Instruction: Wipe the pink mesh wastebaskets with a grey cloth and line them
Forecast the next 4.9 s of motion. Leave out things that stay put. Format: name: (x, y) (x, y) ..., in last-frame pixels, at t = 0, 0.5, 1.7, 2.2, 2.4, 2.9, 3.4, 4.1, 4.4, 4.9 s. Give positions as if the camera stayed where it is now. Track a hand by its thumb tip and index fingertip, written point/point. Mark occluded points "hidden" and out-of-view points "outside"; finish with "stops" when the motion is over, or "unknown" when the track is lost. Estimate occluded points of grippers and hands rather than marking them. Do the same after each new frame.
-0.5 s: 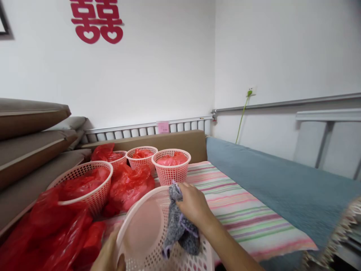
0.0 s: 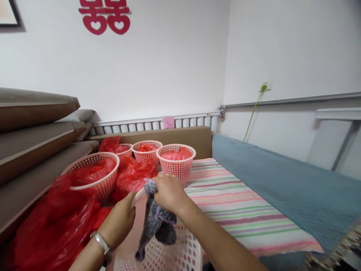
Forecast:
pink mesh wastebasket: (157, 235) (145, 251) (163, 245) (152, 246) (151, 245) (143, 245) (148, 247) (145, 252) (146, 244) (146, 234)
grey cloth with purple trim: (157, 220) (178, 233) (188, 222) (169, 214) (168, 211) (178, 229) (170, 209) (181, 237) (179, 242) (176, 230)
left hand: (135, 204)/(144, 196) (121, 233)/(126, 211) (137, 221)/(136, 199) (146, 195)/(154, 182) (139, 197)/(148, 184) (120, 209)/(126, 191) (133, 200)/(142, 190) (126, 205)/(135, 193) (124, 204)/(130, 193) (119, 201)/(126, 193)
right hand: (159, 189)/(156, 186) (183, 205)/(182, 203) (194, 201)/(193, 199) (172, 190)/(173, 187) (172, 190)/(172, 187) (185, 206)/(184, 205) (172, 190)/(173, 188) (188, 216)/(187, 214) (189, 222)/(187, 219) (184, 213)/(185, 207)

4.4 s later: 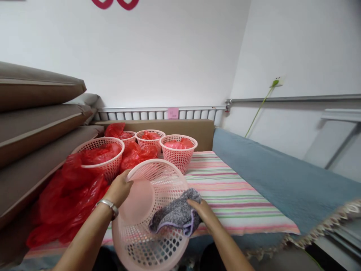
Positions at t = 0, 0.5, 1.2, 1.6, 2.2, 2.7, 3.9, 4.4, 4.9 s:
pink mesh wastebasket: (151, 212) (151, 205) (150, 192) (149, 191) (158, 189) (150, 192) (156, 205) (147, 206) (143, 197)
grey cloth with purple trim: (178, 215) (176, 206) (169, 211) (161, 229) (164, 208) (160, 219) (166, 191) (161, 213) (157, 236)
left hand: (133, 180)/(138, 172) (128, 178)/(134, 172) (129, 169)/(132, 166) (130, 168)/(132, 166) (141, 162)/(140, 163) (131, 166)/(133, 166) (134, 203)/(128, 185) unknown
right hand: (188, 200)/(185, 198) (184, 192)/(185, 188) (172, 222)/(169, 209) (172, 245)/(160, 237) (175, 208)/(166, 193) (179, 225)/(165, 226) (184, 210)/(182, 186) (171, 231)/(162, 209) (168, 221)/(158, 201)

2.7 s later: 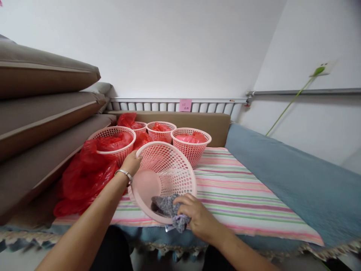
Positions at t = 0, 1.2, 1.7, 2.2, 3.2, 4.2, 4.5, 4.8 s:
pink mesh wastebasket: (161, 182) (167, 195) (158, 195) (154, 187) (147, 189) (156, 195) (152, 192) (156, 191)
grey cloth with purple trim: (171, 209) (177, 183) (172, 204) (166, 224) (152, 221) (158, 227) (144, 223) (166, 221)
left hand: (143, 156)/(145, 156) (145, 192)/(140, 174) unknown
right hand: (191, 218)/(177, 217) (196, 204)/(195, 181) (182, 222)/(174, 201) (179, 213)/(170, 192) (170, 197)/(159, 179) (181, 203)/(180, 201) (177, 204)/(178, 194) (175, 213)/(173, 214)

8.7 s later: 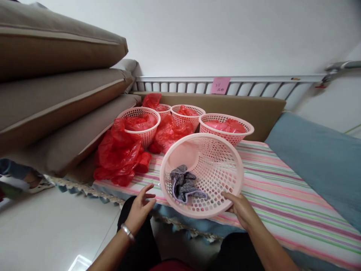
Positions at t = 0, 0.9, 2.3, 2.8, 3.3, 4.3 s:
pink mesh wastebasket: (200, 173) (216, 184) (202, 186) (194, 189) (201, 174) (177, 180)
grey cloth with purple trim: (185, 185) (207, 200) (194, 183) (190, 182) (202, 177) hidden
left hand: (154, 198)/(153, 185) (182, 185)/(189, 183) (178, 142)/(187, 139) unknown
right hand: (221, 192)/(219, 187) (229, 205)/(225, 199) (220, 206)/(214, 199) (215, 208)/(210, 201) (226, 198)/(222, 191) (203, 215)/(205, 189)

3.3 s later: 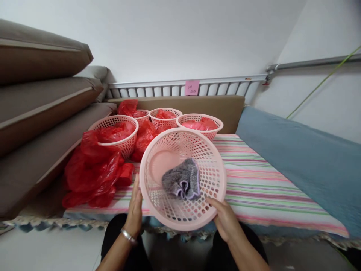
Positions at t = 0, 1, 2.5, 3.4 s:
pink mesh wastebasket: (182, 177) (159, 189) (149, 187) (147, 187)
grey cloth with purple trim: (182, 180) hidden (148, 179) (145, 193)
right hand: (205, 197)/(202, 190) (188, 219)/(186, 191) (176, 209)/(176, 190) (177, 203)/(176, 183)

